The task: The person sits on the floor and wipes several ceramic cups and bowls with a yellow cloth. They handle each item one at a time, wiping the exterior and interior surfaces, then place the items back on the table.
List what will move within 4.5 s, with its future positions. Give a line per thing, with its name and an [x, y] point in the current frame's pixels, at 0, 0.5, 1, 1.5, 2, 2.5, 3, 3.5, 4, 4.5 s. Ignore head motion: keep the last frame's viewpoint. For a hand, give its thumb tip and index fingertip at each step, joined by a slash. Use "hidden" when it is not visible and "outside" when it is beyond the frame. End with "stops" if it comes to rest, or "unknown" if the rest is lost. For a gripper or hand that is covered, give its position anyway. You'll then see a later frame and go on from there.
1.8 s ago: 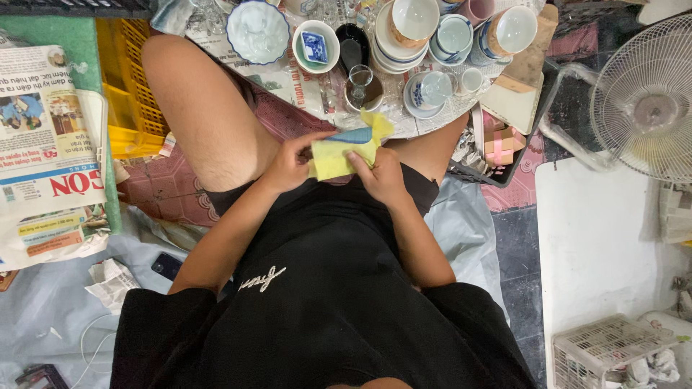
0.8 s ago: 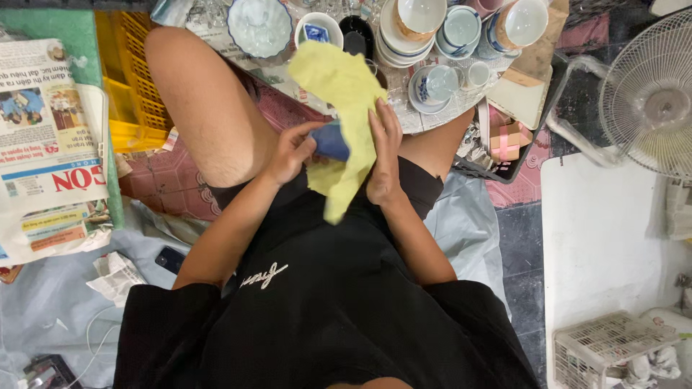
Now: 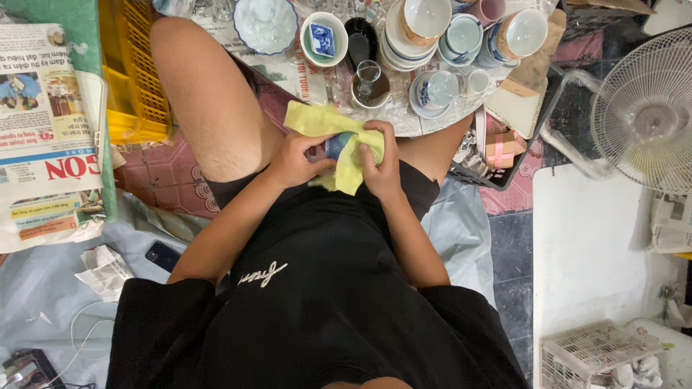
yellow cloth: [344, 142] [347, 144] [330, 132] [314, 133] [290, 139] [311, 140] [339, 144] [327, 147] [335, 162] [333, 144]
blue ceramic cup: [342, 147] [343, 147] [334, 149] [331, 144] [317, 145] [332, 146] hidden hidden hidden hidden
left hand: [336, 164]/[337, 133] [334, 163]/[334, 135] [321, 157]/[328, 141] [308, 151]/[322, 116] [296, 123]/[319, 109] [321, 145]/[331, 122] [315, 129]/[320, 127] [312, 124]/[320, 121] [340, 160]/[346, 125] [337, 149]/[330, 109]
right hand: [364, 145]/[368, 129] [361, 147]/[374, 127] [334, 161]/[366, 124] [309, 161]/[370, 96] [290, 177]/[324, 108] [313, 170]/[337, 114] [343, 171]/[347, 138] [332, 174]/[331, 142] [337, 163]/[335, 137] [348, 148]/[349, 126]

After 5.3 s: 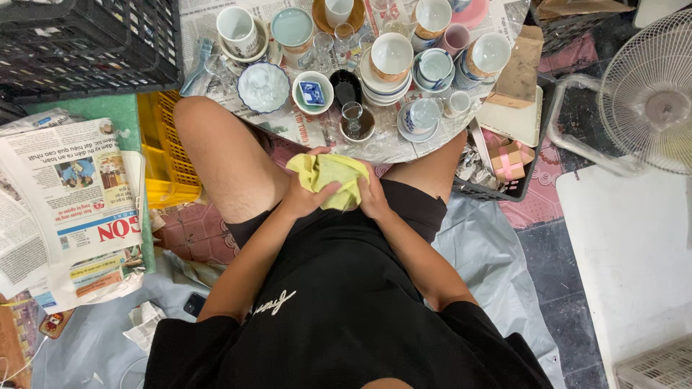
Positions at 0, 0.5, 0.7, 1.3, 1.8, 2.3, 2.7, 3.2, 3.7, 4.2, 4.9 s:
yellow cloth: [331, 178] [328, 180] [336, 182] [332, 184] [326, 185] [323, 184] [324, 184] [336, 188] [338, 187] [331, 189] [359, 185]
left hand: [339, 185]/[327, 150] [330, 174]/[323, 156] [342, 190]/[331, 160] [335, 184]/[325, 147] [323, 174]/[324, 141] [307, 164]/[323, 150] [303, 157]/[322, 149] [329, 173]/[330, 157] [330, 177]/[329, 158] [327, 178]/[332, 160] [305, 167]/[322, 158]
right hand: [360, 174]/[352, 161] [348, 187]/[347, 164] [360, 174]/[351, 167] [363, 189]/[352, 159] [341, 196]/[341, 164] [342, 200]/[342, 167] [349, 188]/[344, 174] [343, 196]/[343, 167] [367, 175]/[352, 168] [339, 201]/[342, 171] [357, 196]/[362, 164]

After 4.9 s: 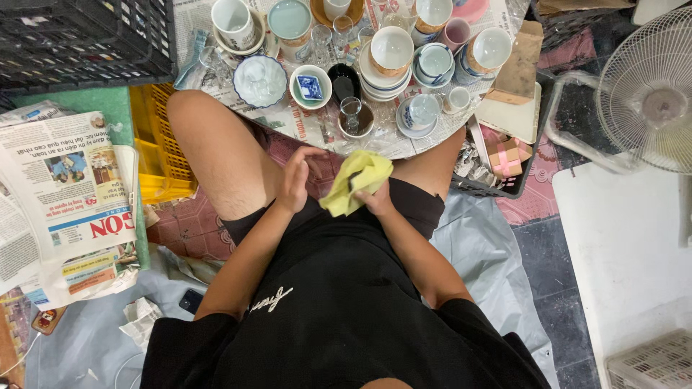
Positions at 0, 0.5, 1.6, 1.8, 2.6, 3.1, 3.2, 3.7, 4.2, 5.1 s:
yellow cloth: [358, 180] [349, 174] [321, 170] [320, 176] [344, 184] [345, 193] [343, 197] [336, 185] [339, 186] [348, 179]
blue ceramic cup: [358, 178] [348, 172] [315, 167] [320, 177] [329, 168] [341, 178] [346, 177] [334, 183] [336, 189] [348, 187]
left hand: [303, 162]/[321, 153] [328, 173]/[334, 161] [319, 173]/[322, 147] [327, 179]/[324, 153] [328, 173]/[331, 159] [333, 189]/[334, 159] [334, 194]/[328, 157] [326, 173]/[333, 172] [325, 171]/[339, 188] [324, 191]/[312, 155]
right hand: [355, 192]/[361, 158] [364, 178]/[360, 158] [340, 177]/[344, 140] [334, 188]/[334, 169] [350, 189]/[346, 179] [357, 185]/[355, 182] [360, 184]/[355, 186] [349, 197]/[345, 185] [344, 204]/[345, 190] [364, 180]/[361, 183]

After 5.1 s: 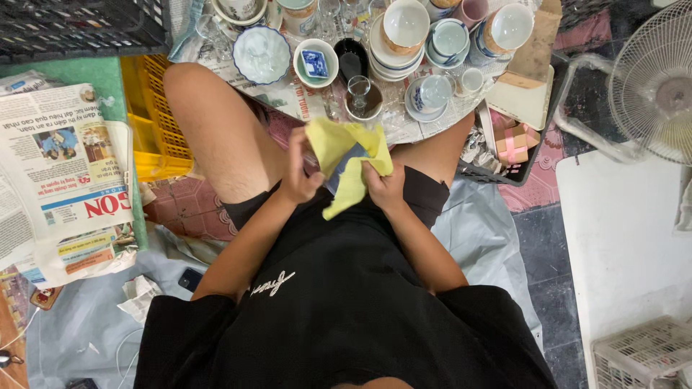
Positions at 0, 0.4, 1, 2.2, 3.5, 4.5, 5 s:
yellow cloth: [348, 160] [353, 185] [337, 115] [310, 151] [291, 119] [313, 137] [358, 122]
blue ceramic cup: [348, 169] [348, 177] [354, 153] outside hidden hidden hidden
white cup with black calligraphy: [238, 5] [238, 5] [238, 5] [238, 5] [238, 5] outside [311, 149]
left hand: [323, 173]/[311, 134] [340, 200]/[334, 172] [324, 214]/[334, 130] outside outside outside [289, 132]/[310, 123]
right hand: [366, 162]/[362, 165] [355, 180]/[361, 181] [337, 180]/[356, 150] [341, 127]/[329, 129] [340, 102]/[325, 112] [361, 123]/[347, 126] [394, 119]/[377, 106]

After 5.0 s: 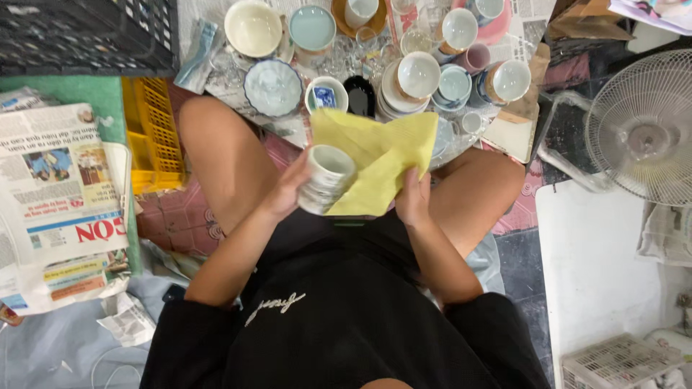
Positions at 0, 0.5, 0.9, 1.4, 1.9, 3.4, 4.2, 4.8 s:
yellow cloth: [376, 160] [331, 181] [346, 170] [355, 177] [355, 176] [353, 165] [359, 165] [362, 156]
white cup with black calligraphy: [324, 179] [322, 181] [340, 172] [333, 177] [334, 175] [333, 162] stops
left hand: [308, 167]/[325, 154] [324, 167]/[333, 166] [335, 158]/[344, 151] [321, 178]/[328, 158] [327, 202]/[331, 150] [312, 163]/[325, 141] [320, 179]/[329, 155] [312, 156]/[330, 155]
right hand: [413, 162]/[395, 144] [338, 207]/[342, 191] [344, 198]/[343, 189] [344, 201]/[336, 180] [350, 194]/[342, 189] [347, 188]/[343, 177] [352, 188]/[343, 173] [354, 177]/[351, 172]

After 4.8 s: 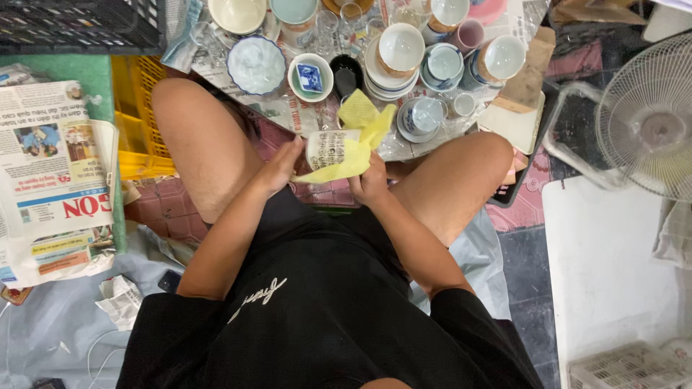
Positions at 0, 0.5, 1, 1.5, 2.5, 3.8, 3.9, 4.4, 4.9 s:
yellow cloth: [355, 143] [352, 152] [353, 147] [356, 140] [357, 138] [347, 152] [345, 156] [346, 165] [348, 157]
left hand: [304, 142]/[324, 143] [306, 147]/[318, 147] [319, 174]/[320, 126] [297, 136]/[321, 136] [319, 169]/[315, 118] [319, 173]/[326, 124] [318, 172]/[325, 124] [306, 140]/[321, 154] [312, 157]/[320, 144]
right hand: [347, 164]/[343, 159] [347, 170]/[340, 161] [347, 168]/[338, 159] [350, 161]/[345, 155] [345, 163]/[341, 158] [344, 158]/[341, 148] [343, 160]/[341, 149] [331, 181]/[325, 161] [338, 174]/[333, 159]

